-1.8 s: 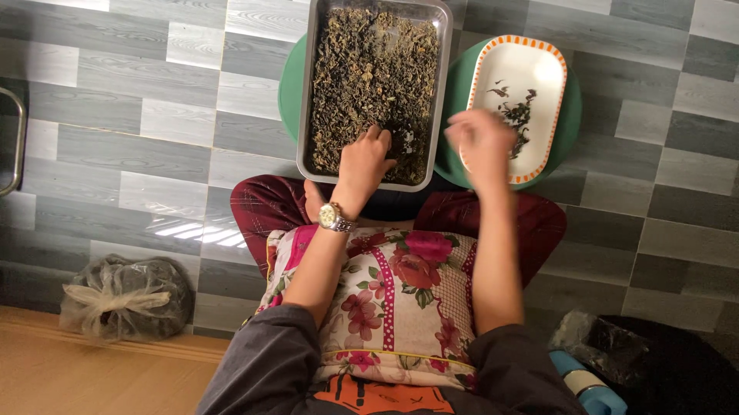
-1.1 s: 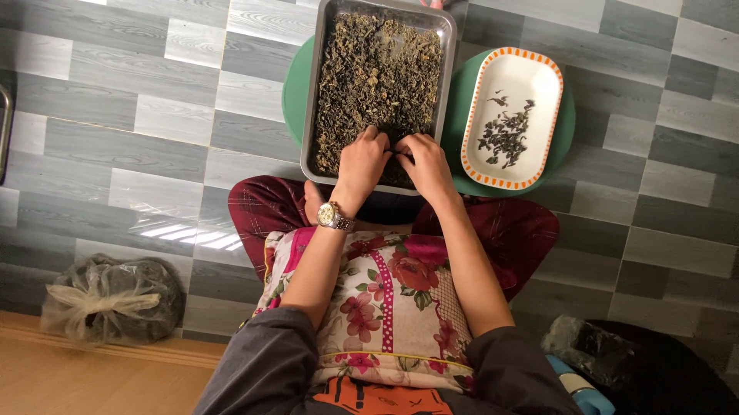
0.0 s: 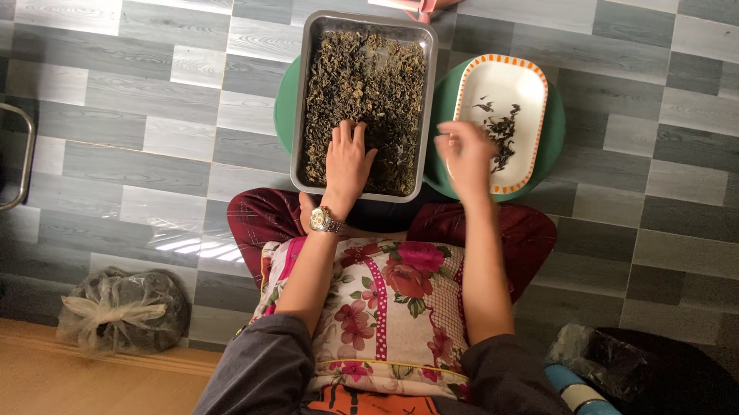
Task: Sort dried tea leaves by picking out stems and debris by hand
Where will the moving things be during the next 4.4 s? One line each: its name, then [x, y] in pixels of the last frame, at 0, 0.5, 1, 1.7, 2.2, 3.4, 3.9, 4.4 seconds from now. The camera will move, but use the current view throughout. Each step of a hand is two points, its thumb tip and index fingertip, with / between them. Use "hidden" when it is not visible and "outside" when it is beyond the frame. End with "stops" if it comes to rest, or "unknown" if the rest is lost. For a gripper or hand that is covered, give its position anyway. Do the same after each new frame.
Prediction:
left hand: [373, 151]/[363, 130] [374, 149]/[364, 118] [375, 150]/[368, 120] [362, 140]/[366, 125] [369, 149]/[363, 130] [374, 145]/[372, 130] [372, 145]/[372, 134] [370, 141]/[369, 134]
right hand: [439, 138]/[440, 130] [382, 149]/[376, 122] [384, 144]/[380, 121] [390, 139]/[386, 129] [388, 151]/[383, 129] [376, 143]/[378, 135] [377, 144]/[377, 134] [375, 143]/[376, 140]

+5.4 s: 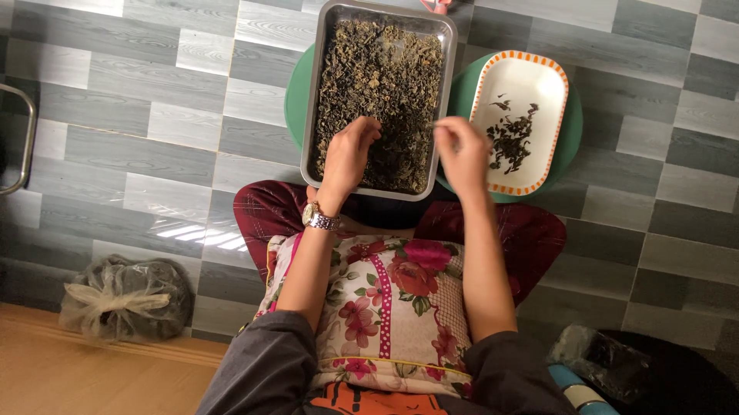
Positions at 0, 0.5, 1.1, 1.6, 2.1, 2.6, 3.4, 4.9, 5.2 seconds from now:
dark dried tea sprig: [434, 124] [471, 123] [518, 120] hidden hidden hidden hidden hidden hidden
left hand: [372, 131]/[378, 124] [381, 121]/[375, 124] [395, 121]/[393, 113] [399, 118]/[401, 112] [396, 145]/[398, 136] [412, 153]/[408, 143] [495, 262]/[488, 267] [469, 246]/[459, 242] [458, 240]/[449, 238]
right hand: [438, 127]/[434, 125] [534, 125]/[534, 141] [519, 127]/[516, 134] [482, 128]/[482, 128] [398, 141]/[394, 133] [423, 143]/[420, 134] [394, 275]/[388, 278] [349, 259]/[352, 249] [347, 256]/[349, 248]

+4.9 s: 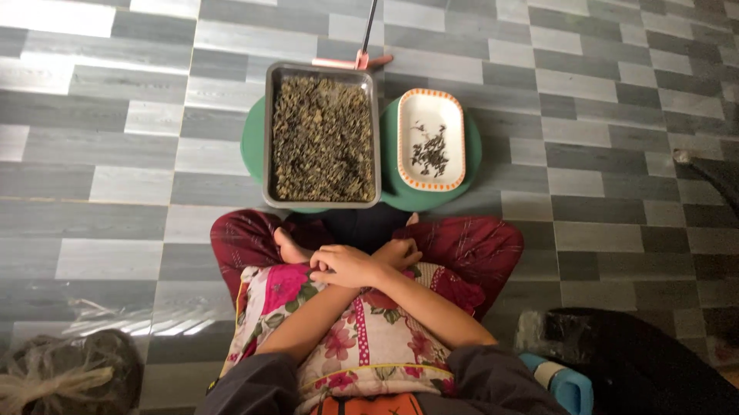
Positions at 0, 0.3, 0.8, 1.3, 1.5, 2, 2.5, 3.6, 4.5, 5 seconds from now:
left hand: [425, 255]/[415, 257] [414, 253]/[405, 255] [417, 247]/[410, 247] [413, 246]/[407, 241] [407, 220]/[401, 226] [315, 149]/[300, 129] [319, 156]/[316, 143] [332, 148]/[322, 125] [334, 136]/[331, 133] [334, 141]/[333, 136]
right hand: [313, 279]/[315, 270] [311, 277]/[312, 270] [356, 145]/[353, 137] [351, 140]/[349, 138] [373, 134]/[372, 131] [432, 146]/[436, 140] [394, 142]/[396, 134] [338, 144]/[331, 124] [348, 135]/[341, 122] [336, 140]/[335, 138]

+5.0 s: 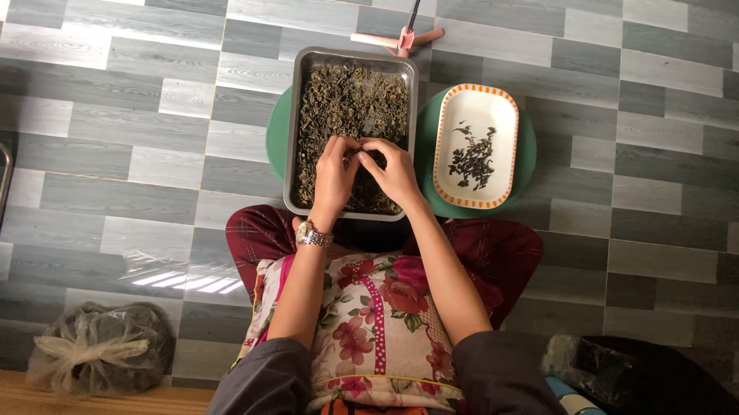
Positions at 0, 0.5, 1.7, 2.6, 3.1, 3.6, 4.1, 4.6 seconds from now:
left hand: [358, 150]/[357, 145] [364, 150]/[361, 146] [344, 153]/[342, 141] [330, 142]/[326, 133] [337, 151]/[333, 143] [383, 156]/[377, 147] [379, 157]/[374, 133] [363, 152]/[366, 144]
right hand: [359, 151]/[359, 147] [366, 149]/[364, 148] [475, 140]/[474, 145] [400, 160]/[403, 151] [395, 160]/[399, 150] [387, 148]/[383, 152] [461, 135]/[460, 142] [431, 148]/[434, 140]

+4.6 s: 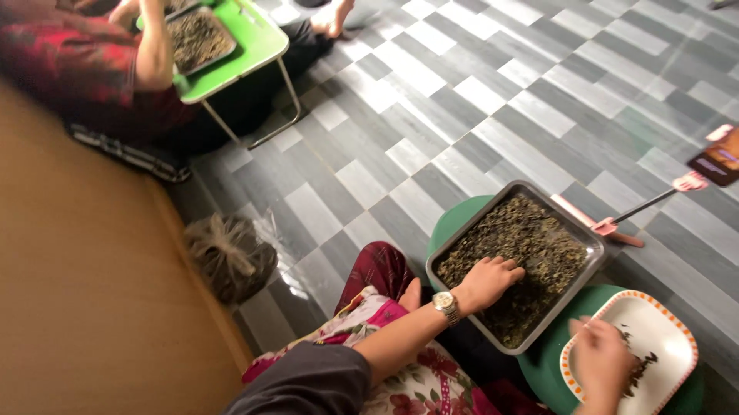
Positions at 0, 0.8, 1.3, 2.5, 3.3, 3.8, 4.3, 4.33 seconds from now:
left hand: [511, 281]/[518, 278] [516, 287]/[517, 281] [508, 279]/[510, 273] [496, 275]/[512, 273] [499, 277]/[513, 274] [505, 284]/[513, 277] [511, 288]/[522, 276] [511, 288]/[523, 276]
right hand: [576, 326]/[583, 323] [509, 294]/[521, 284] [509, 292]/[515, 286] [512, 295]/[514, 288] [517, 293]/[520, 287] [520, 289]/[530, 286] [528, 294]/[535, 291] [528, 294]/[535, 290]

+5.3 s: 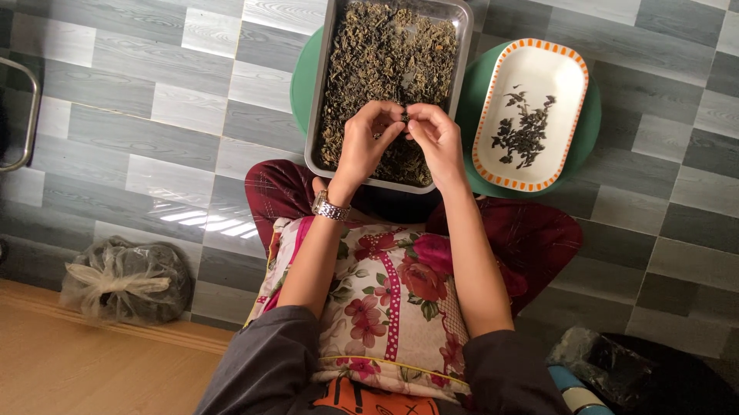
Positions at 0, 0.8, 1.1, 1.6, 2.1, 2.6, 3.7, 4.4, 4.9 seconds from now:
left hand: [403, 122]/[402, 110] [400, 121]/[400, 116] [393, 118]/[393, 113] [393, 119]/[397, 114] [381, 118]/[390, 105] [403, 129]/[404, 114] [409, 135]/[404, 121] [385, 135]/[371, 117] [387, 132]/[379, 117]
right hand: [409, 123]/[407, 110] [413, 122]/[413, 119] [414, 119]/[416, 115] [407, 122]/[408, 119] [504, 117]/[504, 115] [430, 128]/[434, 127] [447, 122]/[449, 120] [422, 119]/[414, 92] [418, 112]/[409, 92]

